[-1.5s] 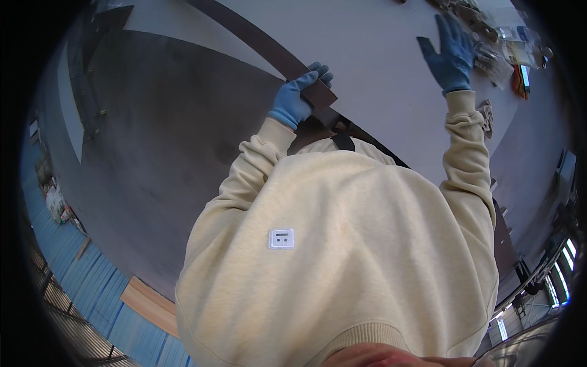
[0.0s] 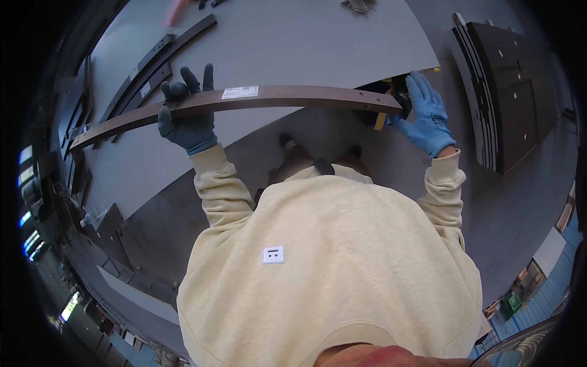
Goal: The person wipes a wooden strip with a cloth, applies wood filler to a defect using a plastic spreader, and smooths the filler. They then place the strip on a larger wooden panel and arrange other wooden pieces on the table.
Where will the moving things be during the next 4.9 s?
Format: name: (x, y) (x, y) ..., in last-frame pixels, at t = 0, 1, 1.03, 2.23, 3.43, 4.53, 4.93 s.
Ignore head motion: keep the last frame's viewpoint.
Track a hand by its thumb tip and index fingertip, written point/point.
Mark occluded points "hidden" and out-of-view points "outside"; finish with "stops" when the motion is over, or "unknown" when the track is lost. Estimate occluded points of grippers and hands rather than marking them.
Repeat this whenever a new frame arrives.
long dark brown wooden strip: (234, 98) (487, 72) (491, 73) (520, 80) (503, 72) stops
left hand: (166, 114)/(165, 87) (496, 55)/(496, 55) (501, 60)/(501, 61) (524, 74)/(523, 73) (502, 71)/(501, 69) stops
right hand: (395, 111)/(409, 73) (482, 127)/(488, 117) (487, 129)/(491, 120) (521, 94)/(520, 93) (500, 76)/(497, 78) (493, 75)/(491, 75) (491, 75)/(489, 74)

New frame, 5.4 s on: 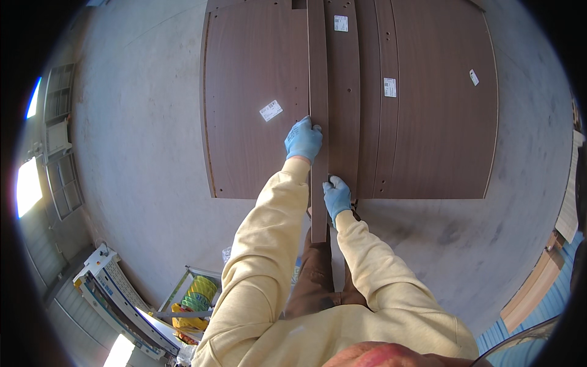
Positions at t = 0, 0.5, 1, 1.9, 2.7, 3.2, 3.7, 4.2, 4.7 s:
long dark brown wooden strip: (319, 114) (319, 110) (319, 110) (318, 107) (322, 126) (323, 111) (321, 111) (320, 119) (320, 120)
right hand: (324, 182)/(325, 179) (325, 183)/(328, 181) (325, 182)/(328, 182) (333, 137)/(334, 129) (319, 213)/(322, 215) (322, 217)/(322, 220) (321, 215)/(320, 216) (320, 210)/(319, 212) (317, 205)/(316, 207)

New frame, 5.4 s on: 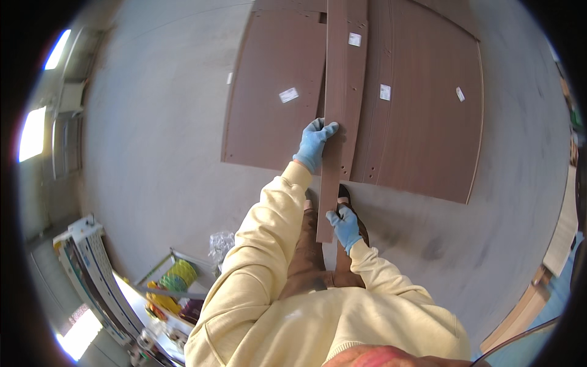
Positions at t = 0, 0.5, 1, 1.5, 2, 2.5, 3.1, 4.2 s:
long dark brown wooden strip: (335, 112) (193, 214) outside outside outside outside outside (211, 363)
left hand: (336, 124)/(336, 123) (232, 258)/(225, 253) (296, 358)/(293, 357) outside outside outside outside outside
right hand: (328, 213)/(329, 212) (325, 234)/(310, 220) (312, 357)/(291, 356) outside outside outside outside (212, 365)/(206, 364)

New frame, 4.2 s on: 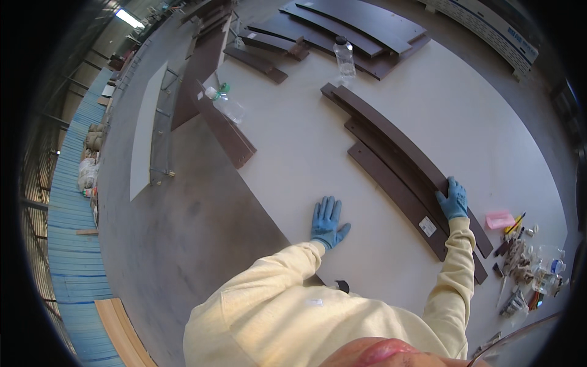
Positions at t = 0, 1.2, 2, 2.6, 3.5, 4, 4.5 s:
long dark brown wooden strip: (420, 160) (415, 156) (420, 153) (421, 157) (422, 165) (424, 166) (430, 174)
right hand: (439, 193)/(449, 179) (433, 189)/(442, 169) (434, 183)/(442, 165) (431, 183)/(440, 165) (419, 174)/(424, 159) (419, 173)/(422, 158) (408, 211)/(421, 202)

